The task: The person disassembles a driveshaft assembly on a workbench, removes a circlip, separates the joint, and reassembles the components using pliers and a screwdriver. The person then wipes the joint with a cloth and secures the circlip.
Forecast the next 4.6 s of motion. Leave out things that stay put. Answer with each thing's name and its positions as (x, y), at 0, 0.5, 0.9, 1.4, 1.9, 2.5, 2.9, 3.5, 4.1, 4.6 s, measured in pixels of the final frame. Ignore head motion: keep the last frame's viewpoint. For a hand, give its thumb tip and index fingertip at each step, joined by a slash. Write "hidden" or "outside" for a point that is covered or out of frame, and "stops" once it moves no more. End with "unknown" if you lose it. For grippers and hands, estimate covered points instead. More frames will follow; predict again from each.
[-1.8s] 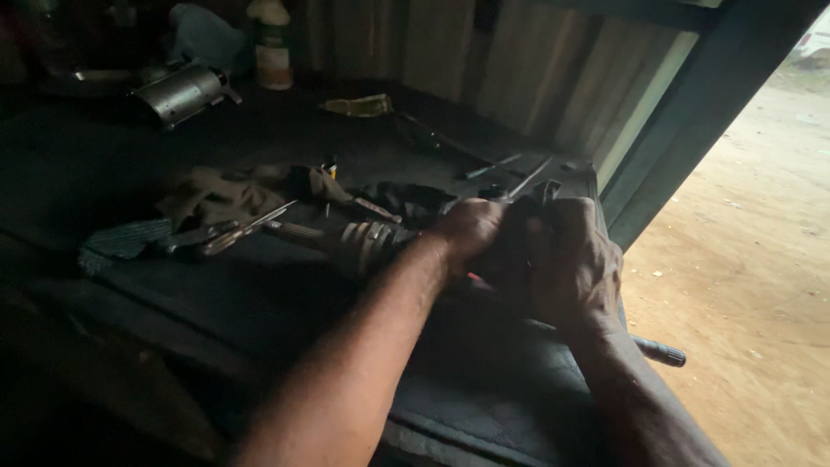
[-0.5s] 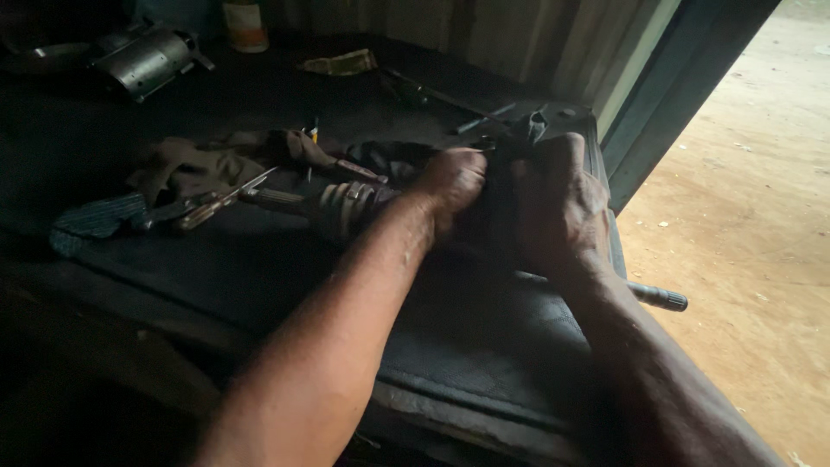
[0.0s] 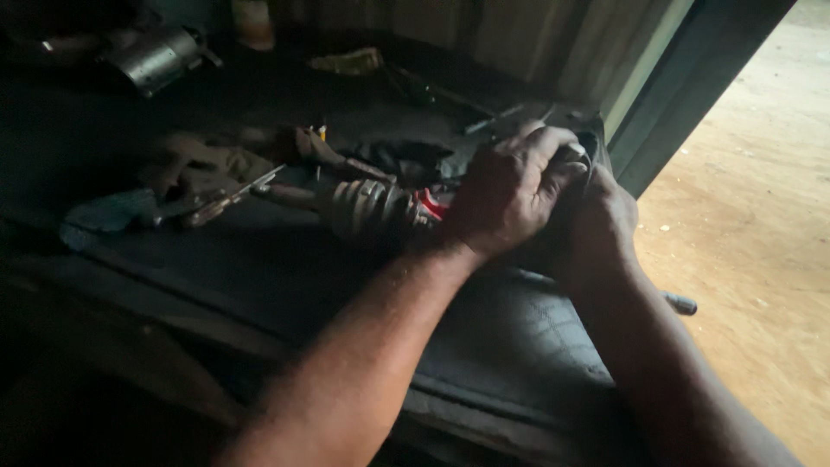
metal tripod joint with rollers: (571, 156) (553, 156) (541, 157) (498, 163) (506, 177) (493, 155) (495, 160) (497, 167) (495, 174) (526, 193)
black wiping cloth: (565, 214) (515, 201) (557, 188) (550, 211) (527, 219) (526, 207) (521, 213) (519, 216) (528, 201) (532, 226)
left hand: (572, 161)/(564, 146) (494, 176)/(503, 179) (549, 156)/(544, 145) (494, 142)/(492, 146) (506, 150)/(514, 160) (475, 128)/(495, 140) (482, 133)/(503, 149) (484, 143)/(500, 157) (502, 162)/(517, 187) (517, 165)/(529, 190)
right hand: (587, 163)/(567, 165) (534, 174)/(556, 165) (575, 159)/(559, 162) (611, 168)/(586, 165) (532, 219)/(522, 206) (531, 230)/(531, 185) (546, 195)/(534, 190) (536, 191)/(534, 190) (512, 196)/(528, 172) (566, 172)/(562, 176)

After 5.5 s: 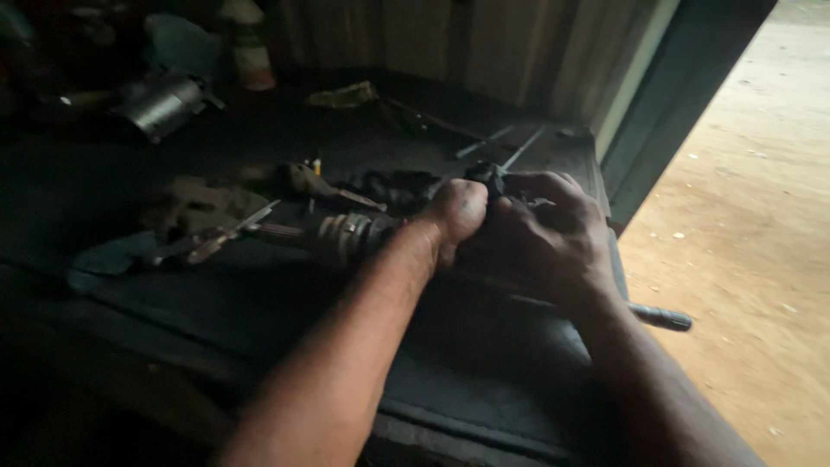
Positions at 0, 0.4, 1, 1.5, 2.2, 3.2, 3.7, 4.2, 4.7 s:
metal tripod joint with rollers: hidden hidden hidden (502, 161) (471, 340) (469, 325) (486, 336) (517, 349) (545, 369)
black wiping cloth: (499, 227) (500, 224) (501, 227) (535, 219) (451, 271) stops
red-handled long-nose pliers: (423, 231) (423, 231) (423, 231) (423, 231) (423, 231) (421, 223) (459, 110) (575, 257) (715, 435)
left hand: (479, 192)/(501, 203) (477, 192)/(502, 205) (479, 196)/(498, 208) (478, 147)/(495, 151) (476, 357)/(471, 330) (489, 337)/(461, 328) (499, 351)/(495, 329) (534, 368)/(538, 326) (560, 392)/(555, 341)
right hand: (504, 204)/(510, 185) (511, 185)/(521, 199) (511, 191)/(517, 200) (561, 179)/(566, 171) (567, 292)/(566, 278) (429, 236)/(436, 230) (450, 136)/(450, 126) (760, 220)/(719, 198) (715, 452)/(732, 406)

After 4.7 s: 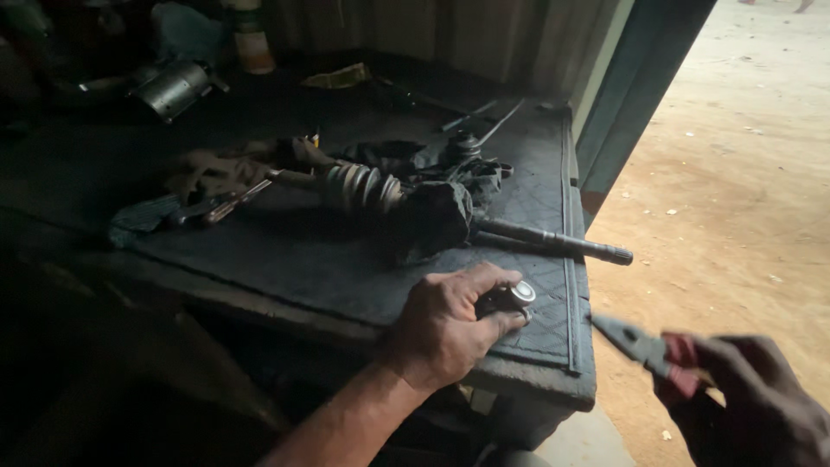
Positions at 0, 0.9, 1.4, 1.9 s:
red-handled long-nose pliers: (655, 354) (611, 336) (656, 322) (609, 336)
left hand: (523, 319)/(520, 278) (512, 329)/(511, 289) (522, 328)/(510, 302) (522, 325)/(510, 298)
right hand: (660, 374)/(675, 335) (644, 360)/(649, 307) (662, 351)/(678, 305) (648, 364)/(652, 314)

